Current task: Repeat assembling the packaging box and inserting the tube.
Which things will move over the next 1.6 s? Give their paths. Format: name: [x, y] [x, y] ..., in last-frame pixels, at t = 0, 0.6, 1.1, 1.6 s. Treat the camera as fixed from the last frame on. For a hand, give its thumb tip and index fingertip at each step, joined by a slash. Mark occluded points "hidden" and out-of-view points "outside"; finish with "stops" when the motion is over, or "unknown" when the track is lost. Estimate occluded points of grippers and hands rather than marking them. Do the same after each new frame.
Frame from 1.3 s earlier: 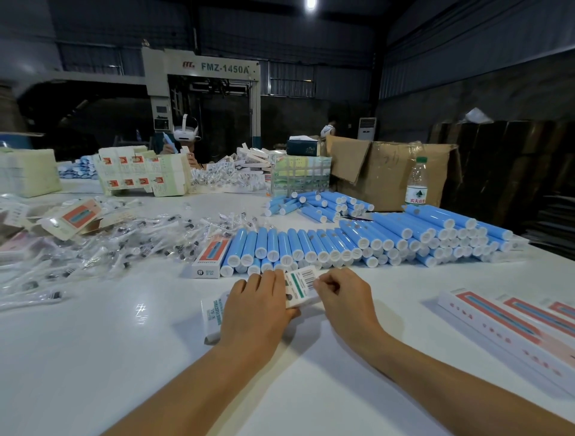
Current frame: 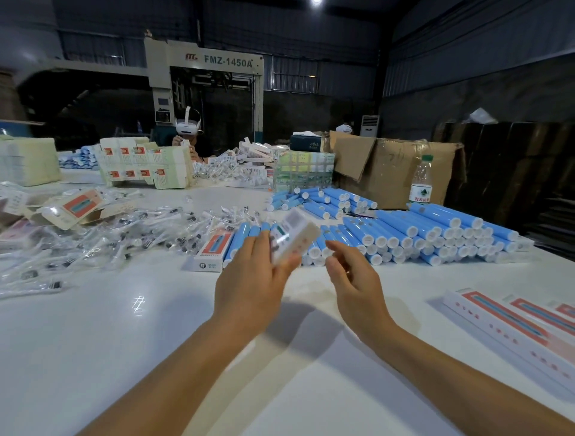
white box with red and blue print: [282, 243] [270, 270] [344, 263] [496, 333]
left hand: [296, 246]/[277, 233] [255, 242]/[269, 243] [250, 249]/[259, 255] [251, 264]/[264, 261]
right hand: [326, 255]/[322, 240] [275, 298]/[278, 249] [348, 277]/[343, 245] [499, 339]/[498, 316]

